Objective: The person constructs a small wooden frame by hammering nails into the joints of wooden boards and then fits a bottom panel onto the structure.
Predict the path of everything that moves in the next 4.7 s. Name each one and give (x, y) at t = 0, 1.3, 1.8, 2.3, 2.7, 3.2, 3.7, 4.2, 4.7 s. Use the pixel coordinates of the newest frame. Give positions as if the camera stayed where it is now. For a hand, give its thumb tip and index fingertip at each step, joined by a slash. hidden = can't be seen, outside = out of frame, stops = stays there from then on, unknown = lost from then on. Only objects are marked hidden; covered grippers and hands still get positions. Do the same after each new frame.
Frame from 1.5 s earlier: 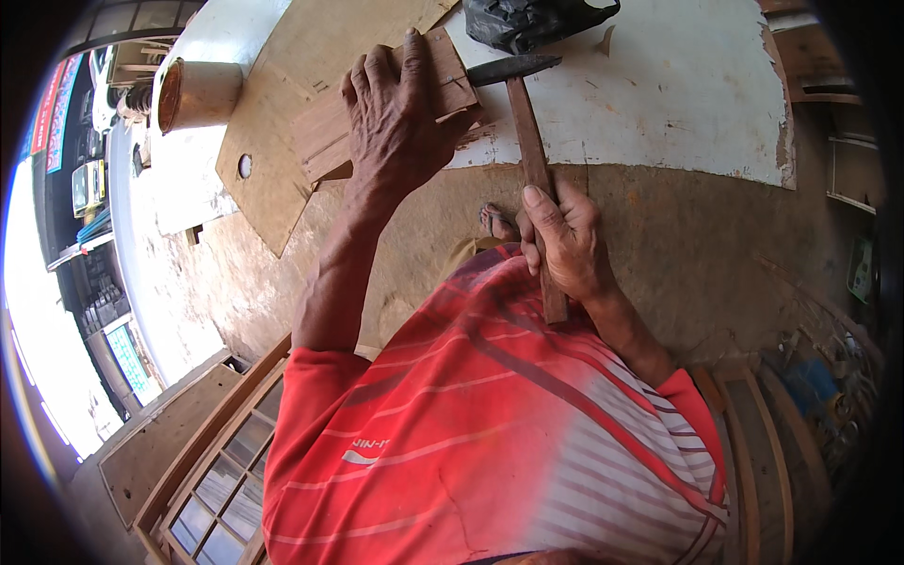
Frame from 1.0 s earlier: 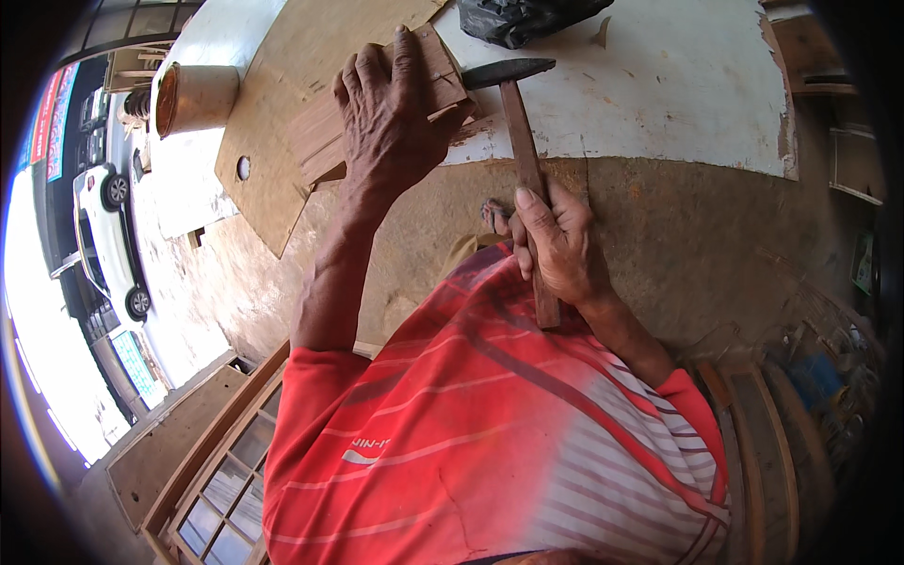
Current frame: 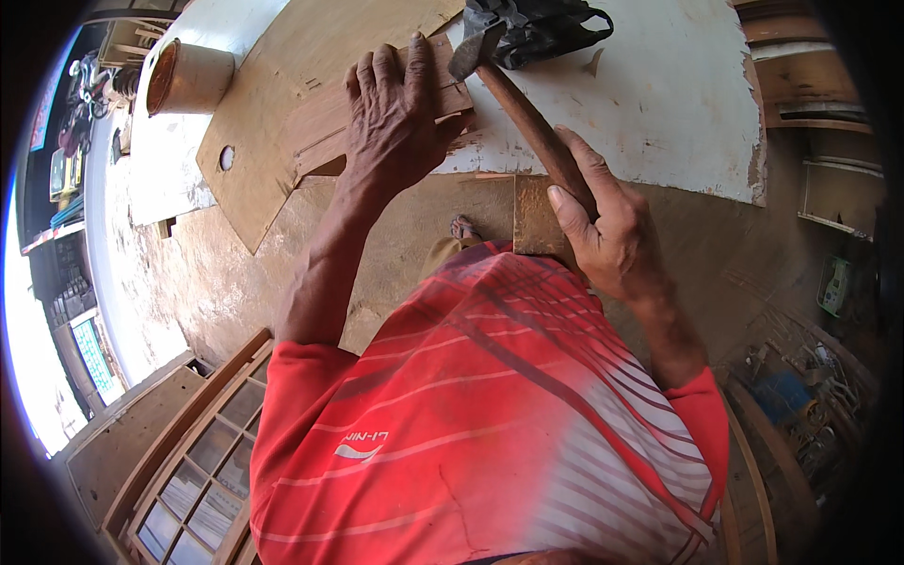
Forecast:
wooden-handled hammer: (534, 124) (594, 52) (528, 122) (547, 86) (565, 68) (818, 134) (532, 139) (643, 75) hidden
right hand: (560, 191)/(569, 127) (596, 170)/(601, 77) (588, 184)/(592, 108) (600, 169)/(613, 87) (618, 159)/(631, 77) (652, 182)/(673, 73) (594, 182)/(604, 113) (640, 185)/(653, 112) (703, 224)/(697, 179)

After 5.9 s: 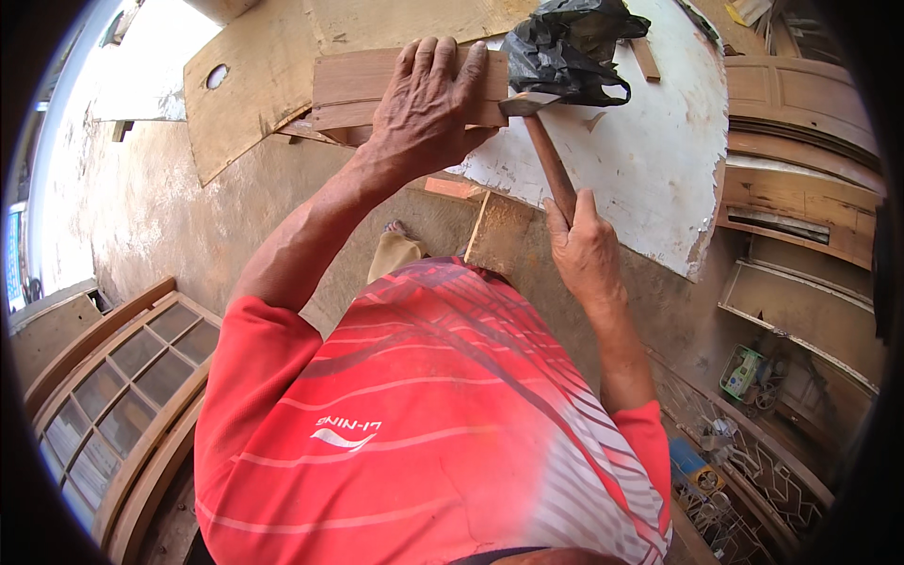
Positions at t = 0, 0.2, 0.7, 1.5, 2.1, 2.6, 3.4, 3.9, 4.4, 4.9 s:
wooden-handled hammer: (551, 162) (585, 163) (579, 212) (579, 212) (579, 212) (579, 212) (560, 202) (574, 192) stops
small wooden box frame: (410, 93) (412, 90) (405, 74) (440, 146) (467, 119) (395, 59) (377, 72) (445, 78) (442, 99) (465, 76)
left hand: (485, 126)/(485, 46) (459, 103)/(490, 48) (350, 12)/(356, 21) (400, 109)/(402, 102) (449, 155)/(404, 74) (332, 51)/(385, 50) (295, 14)/(388, 12) (388, 128)/(387, 101) (361, 152)/(388, 129) (368, 98)/(387, 104)
right hand: (555, 205)/(579, 211) (573, 203)/(589, 212) (499, 185)/(552, 93) (495, 138)/(507, 100) (490, 119)/(547, 87) (547, 163)/(579, 145) (558, 217)/(578, 203) (573, 194)/(589, 181) (571, 56)/(571, 54) (565, 81)/(566, 70)

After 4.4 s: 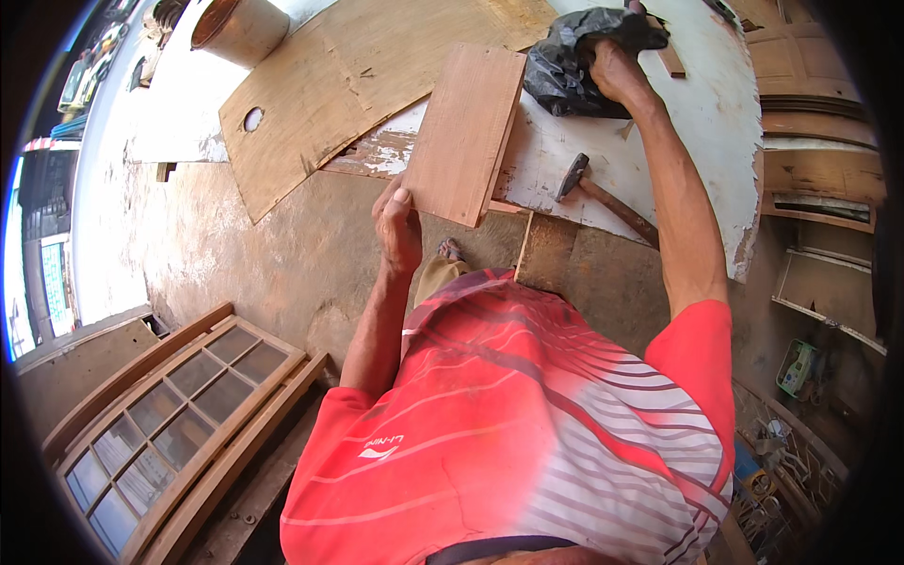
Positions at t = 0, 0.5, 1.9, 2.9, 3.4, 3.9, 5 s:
wooden-handled hammer: (610, 202) (610, 202) (610, 202) (607, 201) (617, 199) (586, 200) (530, 214)
small wooden box frame: (465, 134) (484, 105) (469, 108) stops
small metal nail: hidden hidden (621, 109) (432, 190) (428, 154) (444, 157) hidden
left hand: (398, 192)/(421, 165) (397, 137)/(416, 140) (457, 204)/(433, 158) (432, 204)/(427, 190) (437, 166)/(434, 158) (448, 170)/(447, 158) (453, 177)/(455, 167)
right hand: (588, 60)/(588, 58) (589, 86)/(588, 74) (617, 114)/(619, 111) (630, 231)/(639, 209) (610, 247)/(614, 243) (577, 259)/(580, 247) (572, 270)/(573, 212)

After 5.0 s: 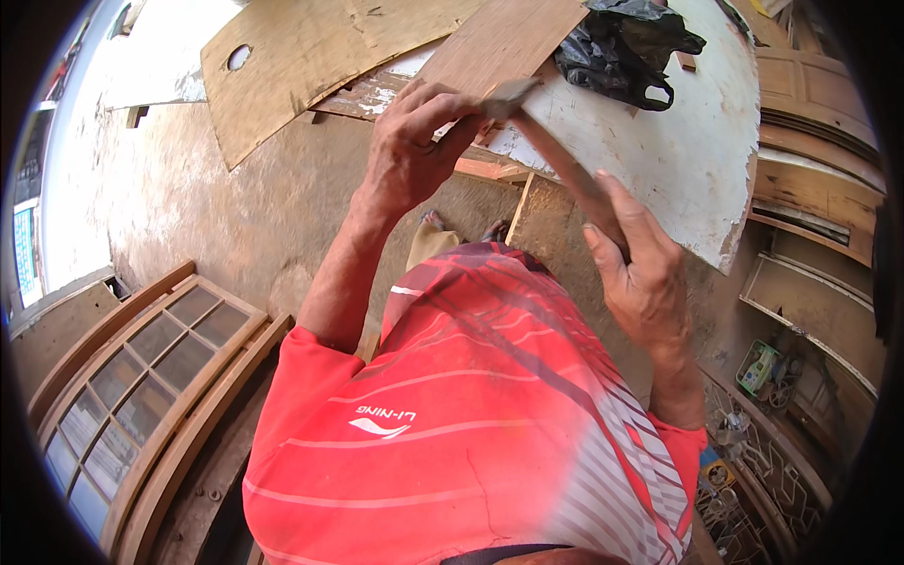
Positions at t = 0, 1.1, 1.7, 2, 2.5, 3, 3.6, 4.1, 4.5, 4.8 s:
wooden-handled hammer: (565, 167) (644, 166) (596, 153) (560, 48) outside (557, 8) (559, 232) (516, 206) (586, 256) (537, 204)
small wooden box frame: (497, 54) (497, 54) (486, 53) (498, 56) (498, 59) (492, 66) (516, 74) (510, 71) (517, 75) (523, 74)
left hand: (472, 119)/(479, 109) (481, 149)/(405, 58) (494, 132)/(395, 65) (511, 135)/(416, 67) (519, 129)/(427, 66) (510, 146)/(423, 66) (487, 68)/(491, 73) (477, 97)/(476, 47) (482, 93)/(479, 53) (483, 56)/(481, 59)
right hand: (595, 232)/(606, 173) (648, 217)/(652, 196) (608, 211)/(618, 172) (599, 99)/(604, 65) outside (591, 53)/(592, 13) (529, 250)/(509, 246) (498, 229)/(478, 236) (567, 254)/(540, 249) (534, 230)/(509, 234)

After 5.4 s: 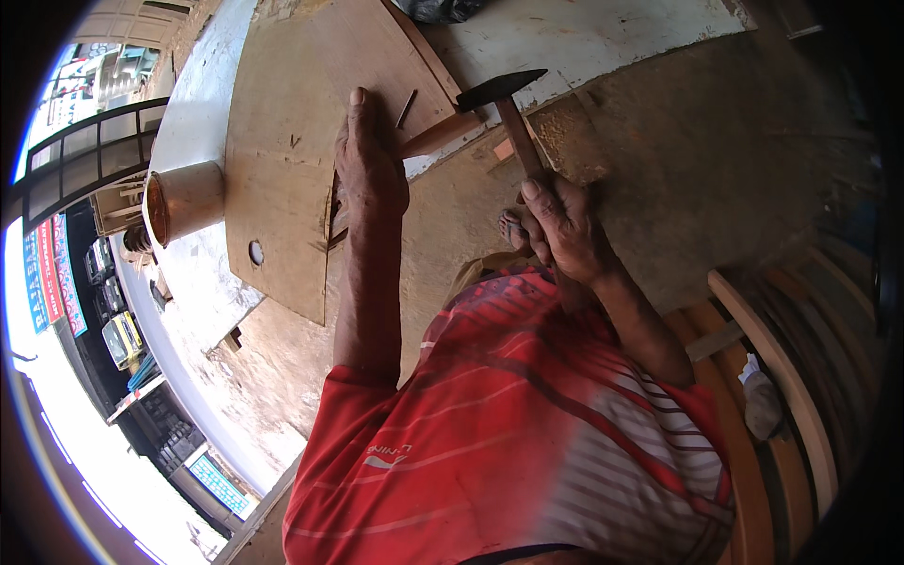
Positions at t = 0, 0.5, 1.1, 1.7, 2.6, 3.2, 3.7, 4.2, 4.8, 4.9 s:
wooden-handled hammer: (527, 155) (567, 144) (572, 147) (597, 134) (605, 139) (547, 115) (592, 75) (626, 57) (545, 98) (555, 83)
small metal nail: (407, 109) (407, 109) (396, 100) (425, 93) hidden hidden (459, 97) (455, 102) stops
left hand: (354, 97)/(383, 100) (402, 128)/(363, 110) (394, 121)/(386, 107) (413, 106)/(416, 91) (432, 101)/(430, 96) (462, 107)/(449, 104) (469, 108)/(452, 109) (471, 140)/(429, 79) (458, 117)/(448, 113) (458, 117)/(451, 114)
right hand: (531, 183)/(525, 206) (564, 165)/(559, 182) (569, 163)/(575, 180) (592, 151)/(599, 167) (601, 155)/(608, 170) (595, 162)/(580, 111) (627, 159)/(609, 90) (651, 123)/(639, 105) (609, 153)/(576, 90) (621, 147)/(583, 77)

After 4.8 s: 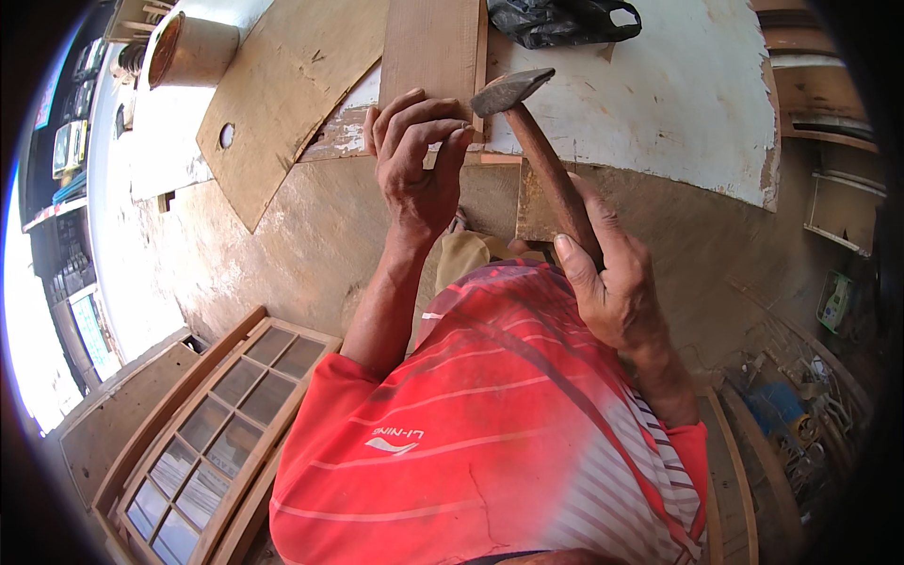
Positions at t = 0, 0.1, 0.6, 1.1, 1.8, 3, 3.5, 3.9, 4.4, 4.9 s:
wooden-handled hammer: (548, 169) (563, 166) (610, 171) (571, 166) (586, 168) (680, 62) (670, 69) (679, 71) (557, 136) (675, 49)
left hand: (469, 134)/(462, 127) (469, 134)/(464, 129) (475, 136)/(469, 132) (481, 146)/(466, 123) (492, 137)/(385, 105) (486, 119)/(374, 114) (484, 119)/(374, 114) (485, 120)/(374, 114) (493, 124)/(379, 118) (482, 115)/(368, 115)
right hand: (568, 243)/(578, 179) (580, 248)/(589, 176) (589, 248)/(607, 173) (592, 242)/(598, 169) (589, 248)/(596, 182) (657, 206)/(653, 128) (660, 191)/(656, 111) (659, 188)/(662, 110) (611, 180)/(595, 115) (669, 165)/(660, 88)

